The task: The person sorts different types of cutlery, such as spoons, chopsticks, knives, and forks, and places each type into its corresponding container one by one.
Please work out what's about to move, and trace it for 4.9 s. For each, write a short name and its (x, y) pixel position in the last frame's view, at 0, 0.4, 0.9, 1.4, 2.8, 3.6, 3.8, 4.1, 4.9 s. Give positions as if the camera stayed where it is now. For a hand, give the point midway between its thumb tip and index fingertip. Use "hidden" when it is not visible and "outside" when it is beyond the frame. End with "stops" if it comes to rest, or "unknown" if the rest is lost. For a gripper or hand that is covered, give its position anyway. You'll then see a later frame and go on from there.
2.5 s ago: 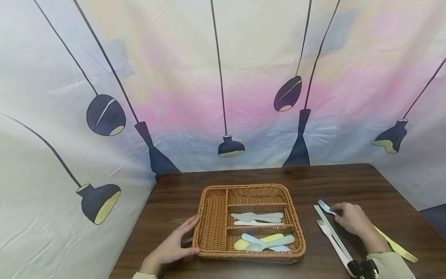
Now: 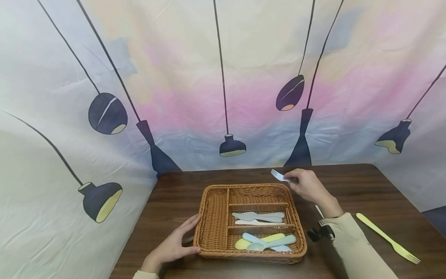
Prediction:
light blue plastic fork: (284, 179) (274, 179) (263, 182) (256, 184) (251, 204) stops
right hand: (282, 181) (270, 181) (260, 185) (253, 187) (254, 187) (266, 187) (270, 188) (276, 190) (293, 199)

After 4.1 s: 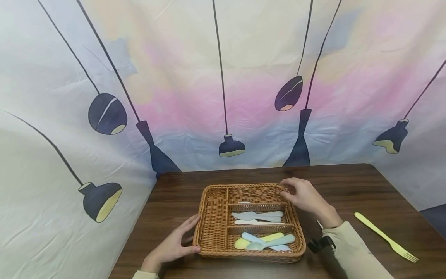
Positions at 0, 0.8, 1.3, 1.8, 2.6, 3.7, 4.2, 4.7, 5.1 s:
pale pink plastic fork: hidden (336, 247) (336, 247) (336, 247) (336, 247) (323, 228) (326, 228) (326, 229) (325, 224)
right hand: (275, 190) (292, 199) (302, 206) (308, 215) (311, 224) (313, 227) (315, 227) (316, 228) (314, 224)

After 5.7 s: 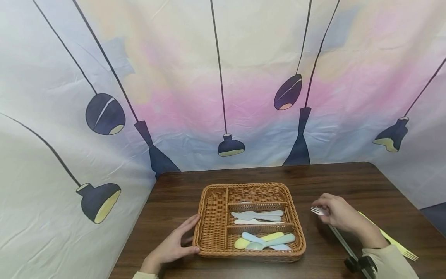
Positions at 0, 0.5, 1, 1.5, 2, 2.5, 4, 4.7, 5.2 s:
pale pink plastic fork: (323, 212) (318, 204) (306, 196) (296, 192) (284, 187) (274, 184) (257, 185) (260, 198) (260, 198)
right hand: (312, 211) (304, 204) (293, 196) (283, 190) (270, 186) (261, 183) (243, 183) (244, 185) (248, 181)

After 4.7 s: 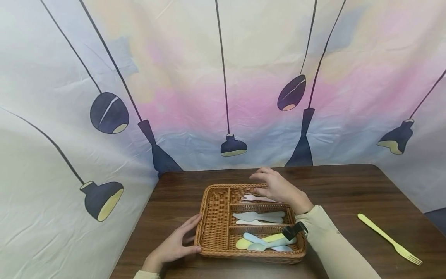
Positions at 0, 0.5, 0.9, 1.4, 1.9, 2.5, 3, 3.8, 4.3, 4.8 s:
yellow plastic fork: (388, 238) (388, 238) (388, 238) (388, 238) (388, 238) (388, 238) (388, 238) (388, 238) (388, 238) (375, 225)
right hand: (246, 185) (251, 181) (267, 177) (293, 178) (309, 182) (329, 193) (341, 204) (347, 214) (351, 219) (355, 219)

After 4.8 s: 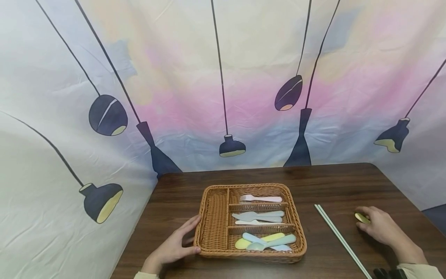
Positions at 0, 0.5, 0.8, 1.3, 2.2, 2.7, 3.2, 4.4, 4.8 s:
yellow plastic fork: (364, 219) (361, 219) (357, 217) (344, 197) (295, 177) (267, 179) (249, 185) (255, 200) (255, 200)
right hand: (353, 218) (355, 218) (352, 216) (337, 197) (284, 177) (255, 179) (240, 183) (284, 183) (302, 190)

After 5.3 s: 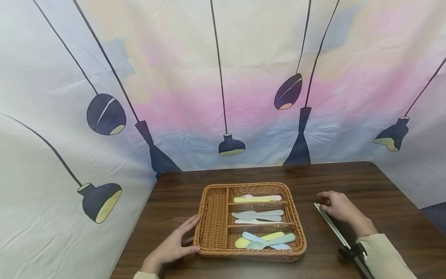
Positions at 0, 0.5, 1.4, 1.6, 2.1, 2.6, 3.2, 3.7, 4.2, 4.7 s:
pale green chopstick: (341, 238) (341, 236) (339, 227) (333, 224) (309, 208) (276, 199) (240, 202) (216, 215) (217, 224) (212, 226)
right hand: (314, 203) (317, 207) (318, 191) (314, 183) (292, 168) (258, 162) (226, 166) (207, 177) (209, 183) (212, 182)

